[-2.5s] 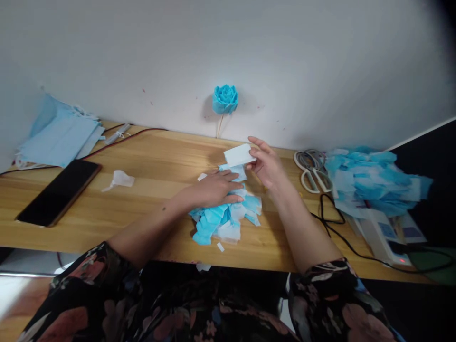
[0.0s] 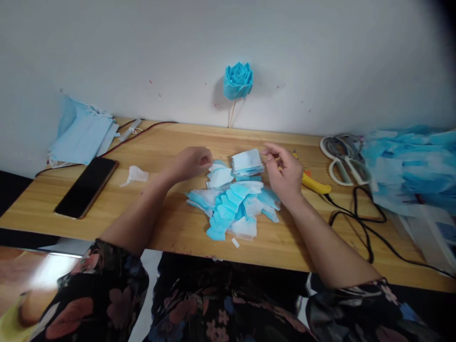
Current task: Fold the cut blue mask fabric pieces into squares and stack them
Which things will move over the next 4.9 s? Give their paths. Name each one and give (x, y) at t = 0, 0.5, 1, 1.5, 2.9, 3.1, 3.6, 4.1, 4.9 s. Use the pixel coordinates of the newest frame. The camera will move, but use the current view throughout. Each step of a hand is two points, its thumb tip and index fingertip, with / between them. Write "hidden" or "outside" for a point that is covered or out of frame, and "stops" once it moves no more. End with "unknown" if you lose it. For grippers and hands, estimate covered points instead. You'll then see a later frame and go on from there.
blue and white mask fabric piece: (220, 176) (229, 174) (234, 177) (253, 166) (244, 167) (244, 167) (239, 158) (243, 162) (243, 157)
left hand: (209, 166)/(208, 167) (226, 168)/(219, 166) (231, 173)/(227, 172) (224, 167)/(221, 169) (237, 169)/(230, 175) (235, 167)/(228, 173) (233, 161)/(225, 169) (239, 170)/(231, 176) (229, 158)/(226, 161)
right hand: (269, 154)/(261, 145) (245, 173)/(236, 162) (242, 179)/(237, 180) (271, 156)/(274, 156) (255, 162)/(253, 162) (255, 160)/(252, 156) (251, 168)/(248, 152) stops

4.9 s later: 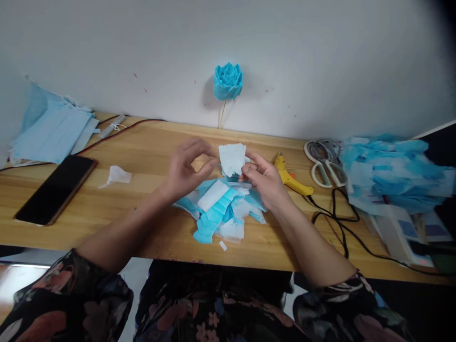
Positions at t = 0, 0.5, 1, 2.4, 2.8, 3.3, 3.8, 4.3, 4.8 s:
blue and white mask fabric piece: (232, 159) (232, 163) (232, 169) (233, 166) (232, 161) (250, 146) (236, 161) (239, 157) (236, 160)
left hand: (217, 160)/(215, 162) (225, 163)/(223, 166) (231, 168)/(228, 170) (230, 168)/(225, 168) (226, 162)/(223, 164) (218, 156)/(219, 158) (220, 159)/(221, 162) (229, 182)/(234, 179) (229, 185)/(234, 181)
right hand: (240, 168)/(239, 152) (242, 165)/(239, 152) (239, 168)/(236, 169) (245, 164)/(240, 171) (234, 171)/(239, 173) (258, 156)/(254, 157) (252, 154)/(246, 153) (254, 150)/(247, 146) (247, 152)/(238, 149)

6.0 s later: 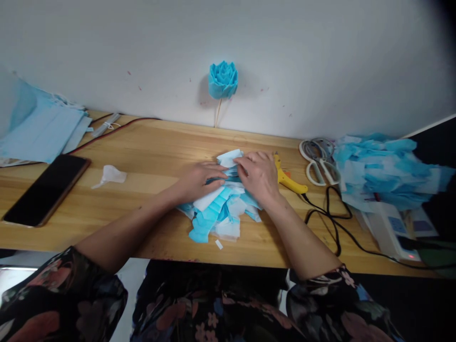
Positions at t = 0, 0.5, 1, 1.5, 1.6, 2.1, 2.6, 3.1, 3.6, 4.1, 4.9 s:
blue and white mask fabric piece: (208, 199) (208, 199) (208, 199) (208, 199) (208, 199) (208, 199) (208, 199) (208, 199) (208, 199) (208, 199) (209, 189)
left hand: (224, 183)/(229, 181) (221, 173)/(223, 177) (222, 172)/(227, 162) (222, 174)/(230, 162) (222, 175)/(231, 161) (220, 169)/(228, 158) (220, 169)/(231, 163) (222, 173)/(231, 169) unknown
right hand: (239, 164)/(232, 163) (236, 165)/(237, 167) (252, 156)/(246, 145) (247, 158)/(240, 151) (248, 158)/(240, 151) (253, 158)/(242, 149) (241, 165)/(232, 158) (239, 166)/(231, 160) (230, 172)/(228, 159) (252, 158)/(245, 148) (218, 184)/(216, 188)

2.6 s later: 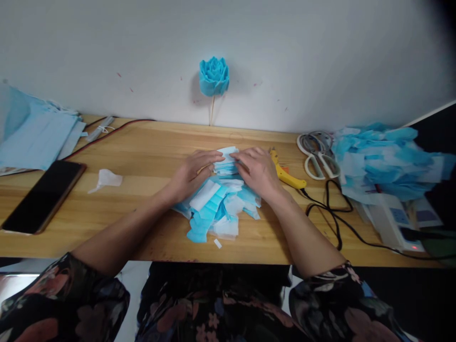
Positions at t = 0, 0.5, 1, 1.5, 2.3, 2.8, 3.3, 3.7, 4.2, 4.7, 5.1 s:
blue and white mask fabric piece: (204, 196) (204, 196) (204, 196) (204, 196) (202, 188) (222, 160) (229, 154) (251, 144) (241, 148) (218, 166) (215, 164)
right hand: (237, 163)/(229, 157) (236, 164)/(228, 158) (227, 170)/(225, 158) (248, 155)/(241, 145) (214, 183)/(212, 187) (231, 161)/(231, 167) (237, 155)/(239, 164) (253, 146)/(254, 155) (249, 149)/(250, 162) (232, 162)/(226, 157) (224, 172)/(223, 162)

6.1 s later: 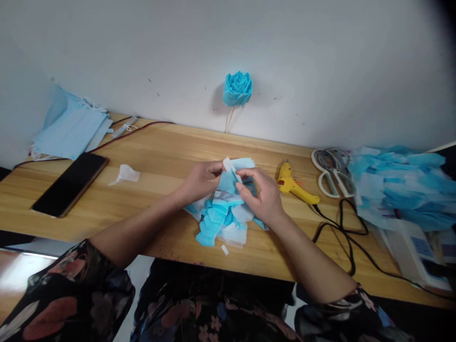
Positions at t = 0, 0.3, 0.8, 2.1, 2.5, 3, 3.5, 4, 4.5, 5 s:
blue and white mask fabric piece: (229, 175) (237, 172) (239, 172) (233, 175) (233, 181) (234, 183) (230, 178) (233, 180) (237, 187) (233, 192)
left hand: (237, 179)/(231, 182) (232, 175)/(229, 182) (232, 175)/(229, 182) (228, 167)/(228, 171) (234, 174)/(234, 166) (236, 177)/(235, 179) (223, 165)/(219, 169) (233, 169)/(225, 173) (237, 173)/(233, 176) (241, 177)/(231, 181)
right hand: (236, 183)/(234, 178) (246, 174)/(245, 176) (251, 169)/(248, 169) (243, 176)/(247, 186) (242, 176)/(245, 184) (238, 182)/(241, 189) (240, 179)/(242, 187) (246, 177)/(248, 152) (236, 180)/(237, 182) (235, 183)/(237, 188)

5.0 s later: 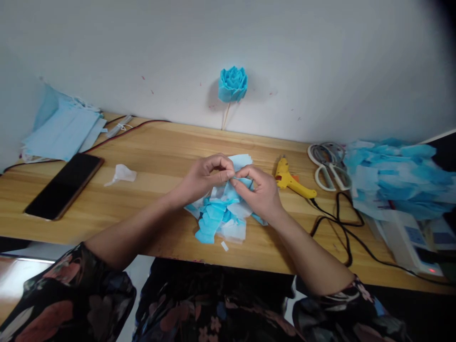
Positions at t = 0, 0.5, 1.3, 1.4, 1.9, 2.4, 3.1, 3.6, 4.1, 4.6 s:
blue and white mask fabric piece: (232, 188) (232, 186) (244, 178) (245, 177) stops
left hand: (238, 173)/(229, 178) (238, 174)/(228, 180) (217, 146)/(214, 160) (218, 147)/(211, 163) (219, 154)/(219, 158) (221, 156)/(215, 163) (213, 145)/(213, 163) (206, 140)/(201, 146) (123, 154)/(112, 157) (118, 174)/(122, 172)
right hand: (233, 179)/(235, 184) (232, 179)/(235, 186) (248, 164)/(248, 168) (250, 163)/(250, 167) (250, 161)/(251, 167) (254, 159)/(252, 170) (254, 159)/(255, 173) (252, 160)/(252, 172) stops

